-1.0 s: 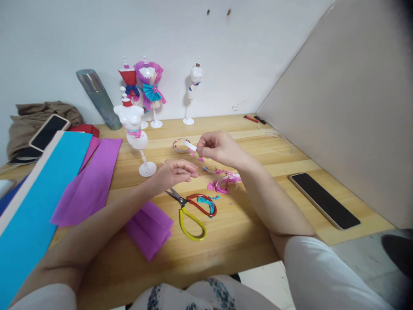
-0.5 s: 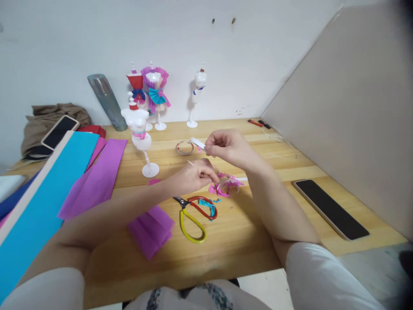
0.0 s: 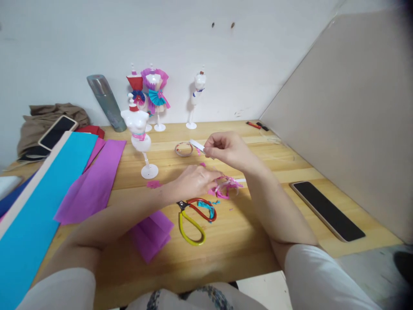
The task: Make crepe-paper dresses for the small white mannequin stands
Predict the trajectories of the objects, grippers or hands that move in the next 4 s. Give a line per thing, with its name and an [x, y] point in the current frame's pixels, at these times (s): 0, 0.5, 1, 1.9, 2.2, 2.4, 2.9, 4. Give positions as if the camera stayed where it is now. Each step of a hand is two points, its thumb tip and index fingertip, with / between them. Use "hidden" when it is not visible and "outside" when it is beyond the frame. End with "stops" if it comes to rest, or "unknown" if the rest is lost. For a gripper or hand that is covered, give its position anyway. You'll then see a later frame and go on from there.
thin strip of tape: [176, 164] [158, 161] [161, 160] [162, 167] [163, 169] [167, 172] [178, 166] [169, 160]
left hand: [217, 182]/[219, 184] [187, 157]/[193, 149] [187, 156]/[186, 163] [194, 161]/[194, 163] [191, 159]/[190, 164] [191, 161]/[190, 166] [202, 171]/[197, 183] [197, 162]/[189, 177]

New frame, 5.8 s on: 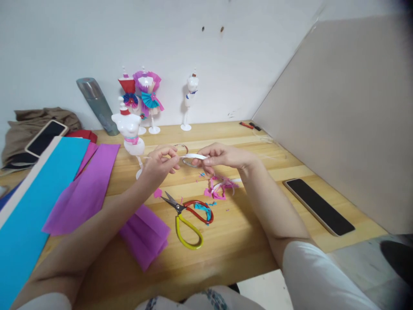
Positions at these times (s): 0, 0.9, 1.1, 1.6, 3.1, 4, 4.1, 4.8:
white tape roll: [194, 160] [199, 158] [196, 160] [188, 160] [188, 156] [185, 152] [189, 152] [170, 121]
thin strip of tape: [148, 157] hidden hidden [150, 166] [143, 160] [143, 173] hidden hidden
left hand: [182, 159]/[176, 162] [181, 158]/[175, 163] [179, 160]/[175, 167] [172, 160]/[172, 165] [171, 158]/[170, 165] [172, 163]/[172, 171] [170, 160]/[166, 168] [151, 140]/[144, 149]
right hand: [202, 167]/[197, 168] [215, 154]/[207, 160] [210, 159]/[206, 164] [207, 166]/[195, 171] [203, 159]/[197, 161] [206, 151]/[207, 151] [210, 147]/[210, 148] [199, 157]/[201, 159]

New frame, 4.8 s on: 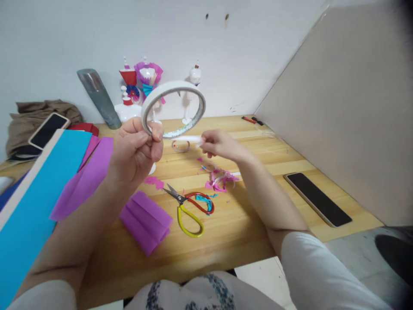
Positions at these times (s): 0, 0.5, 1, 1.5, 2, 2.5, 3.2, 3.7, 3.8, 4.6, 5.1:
white tape roll: [174, 109] [180, 116] [181, 121] [183, 125] [198, 143] [197, 141] [193, 136] [195, 138] [195, 136] [189, 132] [192, 143]
red and yellow scissors: [187, 205] [183, 206] [201, 198] [211, 189] [207, 179] [209, 187] [205, 187] [191, 178] [203, 170] [203, 168] [191, 192]
short white tape piece: [189, 139] [187, 157] [188, 164] [186, 164] [191, 173] [186, 186] [186, 186] [178, 183] [189, 180] hidden hidden
left hand: [155, 128]/[148, 138] [159, 134]/[149, 143] [164, 137]/[155, 143] [167, 142]/[160, 146] [182, 154]/[172, 159] [181, 152]/[171, 157] [177, 147]/[165, 152] [178, 150]/[167, 154] [177, 149]/[167, 154] [171, 144]/[161, 150] [176, 150]/[167, 153]
right hand: [201, 150]/[202, 151] [190, 215]/[183, 202] [202, 209]/[191, 190] [220, 181]/[199, 193] [209, 162]/[190, 180] [208, 179]/[198, 190] [200, 191]/[200, 184] [180, 178]/[188, 173] [193, 171]/[201, 166] [194, 172]/[199, 165] [195, 197]/[188, 185]

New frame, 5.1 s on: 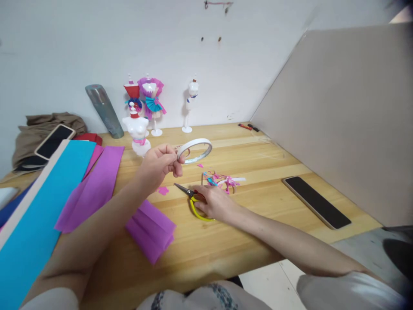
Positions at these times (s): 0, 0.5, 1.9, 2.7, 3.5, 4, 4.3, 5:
white tape roll: [194, 151] [189, 154] [196, 162] [200, 157] [197, 158] [196, 160] [195, 162] [187, 144]
red and yellow scissors: [194, 198] [220, 197] [215, 183] [223, 174] [220, 179] [219, 181] [217, 181] [210, 208]
left hand: [180, 158]/[172, 161] [185, 158]/[178, 159] [198, 168]/[187, 172] [198, 168]/[186, 173] [191, 168]/[185, 172] [190, 168]/[185, 173] [191, 166]/[186, 171] [180, 155]/[178, 160]
right hand: [198, 204]/[190, 191] [226, 194]/[210, 199] [226, 175]/[205, 188] [239, 159]/[209, 175] [227, 171]/[208, 180] [221, 175]/[207, 181] [216, 180]/[206, 181] [209, 215]/[206, 202]

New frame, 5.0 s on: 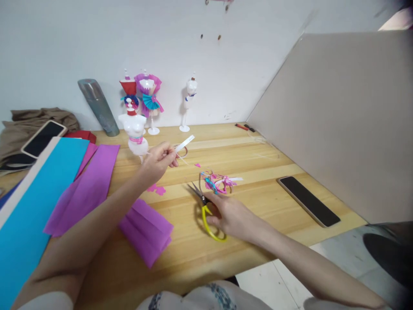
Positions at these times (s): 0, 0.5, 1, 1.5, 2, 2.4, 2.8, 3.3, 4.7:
white tape roll: [185, 143] [192, 159] [186, 193] [181, 195] stops
thin strip of tape: [181, 158] [181, 174] [175, 203] [168, 172] [161, 159] [137, 148] [135, 141] stops
left hand: [178, 155]/[175, 159] [179, 167]/[173, 172] [178, 197]/[174, 199] [162, 165]/[154, 170] [152, 157]/[142, 164] [125, 146]/[119, 155] [124, 144]/[120, 150] [127, 143]/[123, 147] [130, 142]/[125, 146]
right hand: [206, 215]/[203, 202] [212, 171]/[206, 154] [205, 174]/[196, 172] [185, 164]/[183, 166] [171, 165]/[175, 169] [149, 148]/[154, 152] [147, 143]/[152, 147] [146, 141]/[149, 143] [139, 141]/[144, 136]

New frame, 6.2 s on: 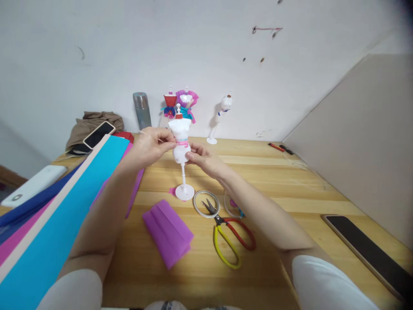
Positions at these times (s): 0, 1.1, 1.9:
white mannequin stand with pink waistband: [182, 146] [187, 148] [188, 152]
left hand: [174, 145]/[172, 148] [178, 145]/[176, 150] [186, 151]/[177, 152]
right hand: [185, 156]/[179, 151] [187, 157]/[185, 156] [192, 163]/[182, 161]

